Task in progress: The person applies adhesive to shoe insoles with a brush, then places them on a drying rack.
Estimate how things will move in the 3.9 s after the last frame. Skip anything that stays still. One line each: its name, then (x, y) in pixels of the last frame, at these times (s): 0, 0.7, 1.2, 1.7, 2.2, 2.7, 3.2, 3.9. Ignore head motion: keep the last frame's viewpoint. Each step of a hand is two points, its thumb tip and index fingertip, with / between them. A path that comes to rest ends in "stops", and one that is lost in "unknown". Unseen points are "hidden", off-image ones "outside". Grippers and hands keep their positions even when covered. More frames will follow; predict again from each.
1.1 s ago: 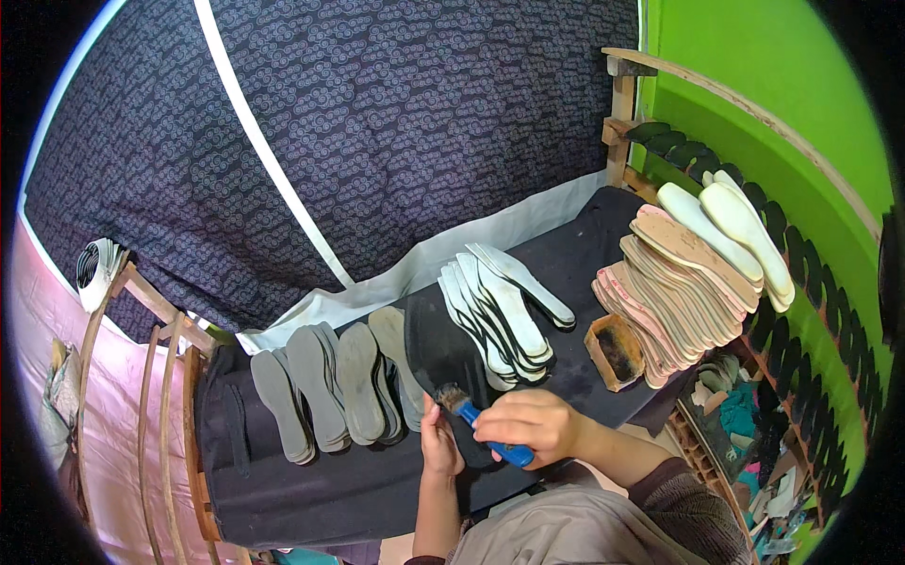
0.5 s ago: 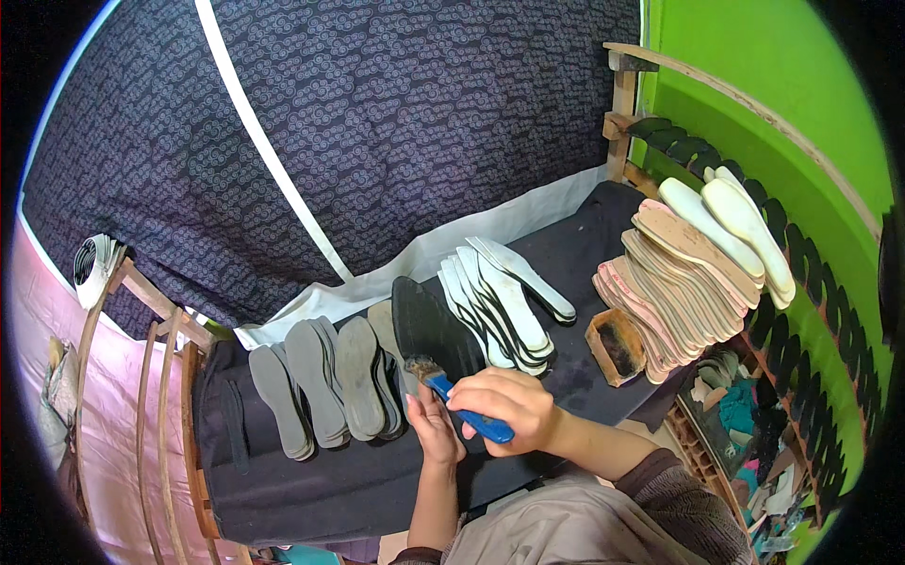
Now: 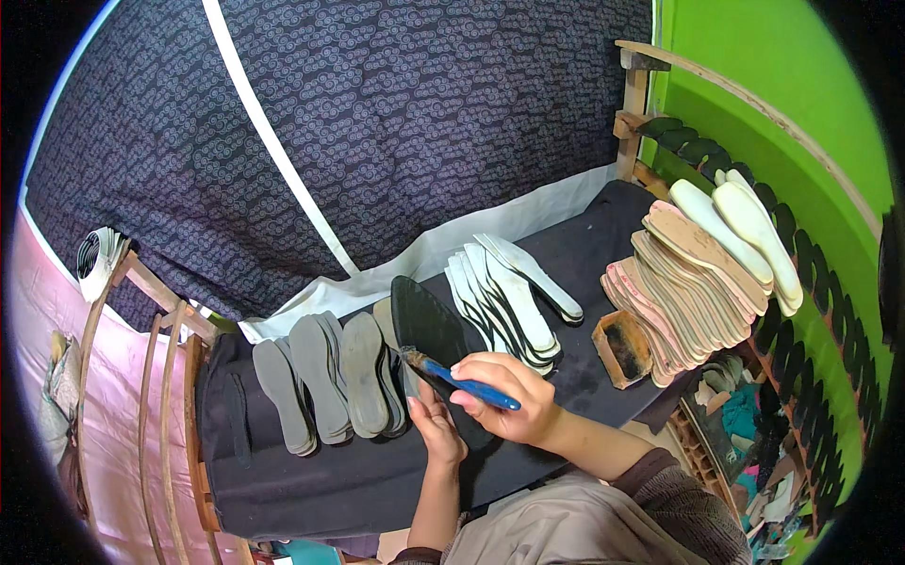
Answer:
black shoe sole: (438, 353) (424, 355) (412, 360) (398, 356) (397, 356) (389, 364) stops
blue-handled glue brush: (458, 380) (465, 410) (475, 420) (493, 408) (470, 421) (475, 415) (497, 428) (492, 431)
left hand: (404, 397)/(432, 362) (387, 390)/(413, 354) (393, 380)/(431, 360) (379, 381)/(426, 360) (379, 382)/(419, 360) (376, 390)/(416, 361) (368, 390)/(407, 363) (364, 386)/(402, 360)
right hand: (451, 398)/(459, 372) (461, 420)/(468, 400) (473, 430)/(479, 411) (488, 414)/(491, 398) (466, 430)/(470, 411) (472, 425)/(478, 406) (491, 432)/(494, 420) (489, 439)/(491, 422)

